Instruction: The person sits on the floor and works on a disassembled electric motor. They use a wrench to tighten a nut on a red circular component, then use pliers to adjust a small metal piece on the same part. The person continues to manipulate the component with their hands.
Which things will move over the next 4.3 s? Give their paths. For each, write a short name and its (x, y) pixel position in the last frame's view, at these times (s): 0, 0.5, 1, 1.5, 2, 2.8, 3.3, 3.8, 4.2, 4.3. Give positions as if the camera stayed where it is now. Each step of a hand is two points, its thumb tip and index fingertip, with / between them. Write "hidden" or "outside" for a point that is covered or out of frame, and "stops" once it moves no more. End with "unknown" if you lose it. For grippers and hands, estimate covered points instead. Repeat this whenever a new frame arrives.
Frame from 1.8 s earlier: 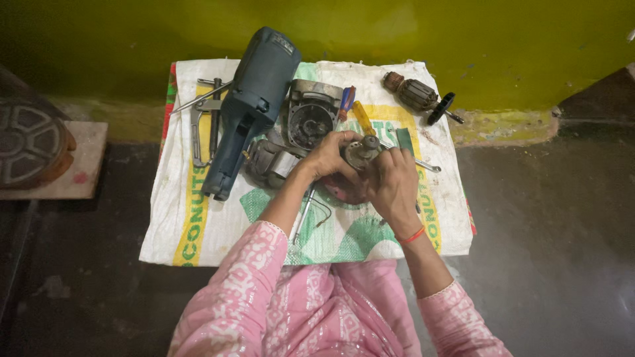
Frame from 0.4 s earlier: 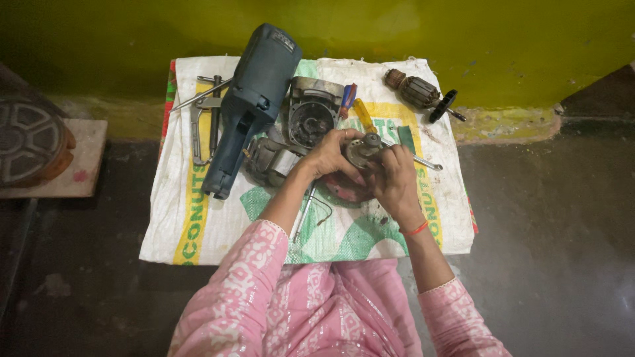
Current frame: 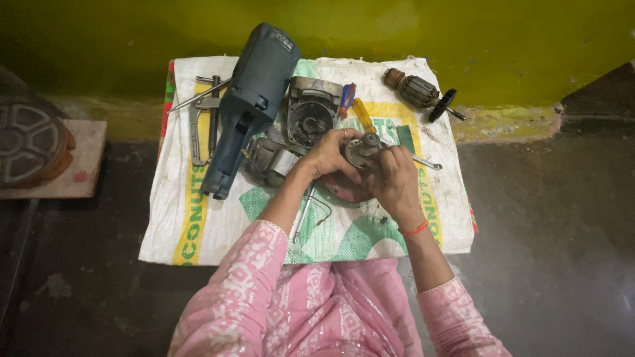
left hand: (357, 181)/(368, 142) (354, 181)/(367, 142) (356, 182)/(366, 143) (356, 182)/(366, 142) (355, 177)/(365, 142) (382, 170)/(372, 154) (378, 164)/(373, 155) (382, 168)/(370, 158) (378, 162)/(374, 155) (378, 163)/(373, 156)
right hand: (375, 169)/(377, 160) (372, 172)/(369, 162) (367, 163)/(374, 165) (372, 172)/(376, 155) (357, 181)/(374, 155) (361, 180)/(383, 149) stops

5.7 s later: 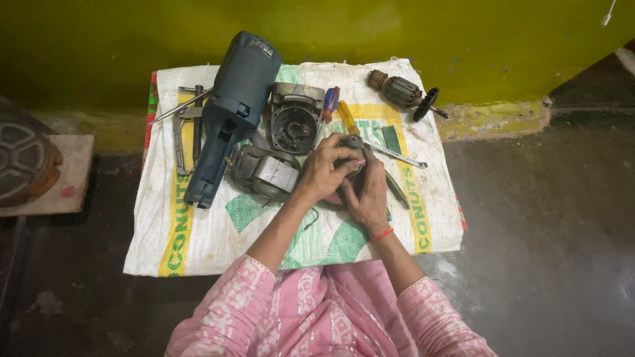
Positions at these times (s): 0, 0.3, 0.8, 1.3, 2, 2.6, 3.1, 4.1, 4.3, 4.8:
red disc with metal gear hub: (350, 168) (349, 167) (348, 166) (344, 166) (347, 167) (350, 166) (352, 160) (349, 160) (348, 160) (346, 155)
left hand: (361, 165)/(360, 156) (360, 167)/(359, 158) (352, 173)/(358, 162) (351, 180)/(337, 143) (355, 171)/(358, 156) (333, 137)/(339, 135) (330, 134)/(334, 134) (328, 154)/(329, 135) (324, 152)/(326, 134) (319, 157)/(327, 131)
right hand: (341, 178)/(366, 148) (340, 179)/(364, 148) (343, 179)/(365, 149) (342, 182)/(369, 149) (368, 170)/(385, 150) (382, 174)/(397, 153) (373, 166)/(386, 152) (375, 130)/(384, 125) (367, 131)/(376, 128) (358, 160)/(361, 154)

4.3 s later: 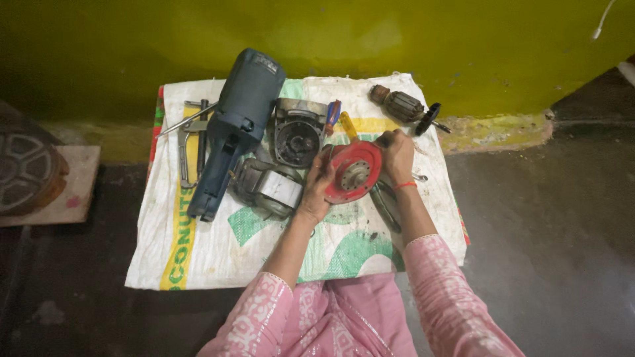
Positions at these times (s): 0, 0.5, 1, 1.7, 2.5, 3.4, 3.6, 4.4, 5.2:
right hand: (372, 144)/(380, 141) (363, 173)/(366, 168) (355, 176)/(359, 168) stops

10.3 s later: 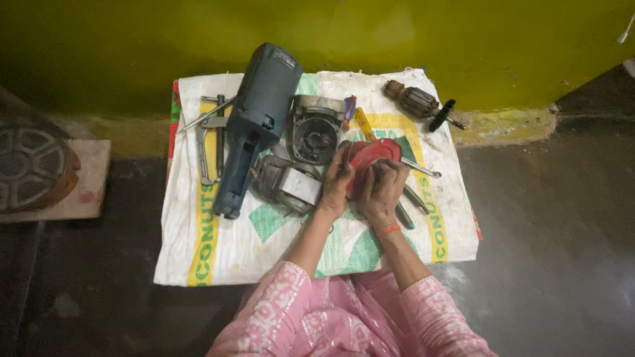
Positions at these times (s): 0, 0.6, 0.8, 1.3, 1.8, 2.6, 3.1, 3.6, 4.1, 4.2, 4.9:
silver ring wrench: (411, 164) (411, 164) (411, 164) (411, 164) (413, 177) (419, 173) (419, 156) (413, 149) (399, 202) (401, 203) (435, 160)
right hand: (371, 168)/(379, 165) (373, 170)/(379, 165) (377, 172)/(388, 159) (402, 167)/(404, 154) (406, 176)/(405, 170) (403, 174)/(408, 172) (399, 164)/(406, 158) (397, 160)/(405, 156) (389, 191)/(387, 198) (392, 197)/(389, 197) (447, 160)/(437, 153)

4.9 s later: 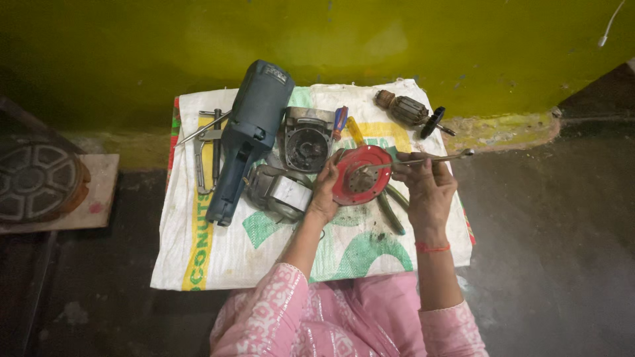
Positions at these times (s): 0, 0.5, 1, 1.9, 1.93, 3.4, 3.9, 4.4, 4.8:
silver ring wrench: (417, 162) (399, 210) (410, 170) (405, 151) (404, 151) (402, 170) (385, 156) (403, 174) (397, 199)
left hand: (333, 167)/(343, 150) (333, 166)/(343, 150) (334, 164)/(344, 149) (345, 169)/(347, 146) (348, 173)/(347, 146) (351, 188)/(345, 147) stops
right hand: (423, 161)/(414, 154) (397, 205)/(395, 192) (388, 173)/(392, 168) (382, 164)/(383, 156) (382, 165)/(383, 156) (384, 171)/(391, 169) (373, 164)/(377, 160) (417, 169)/(413, 172) (377, 196)/(380, 192)

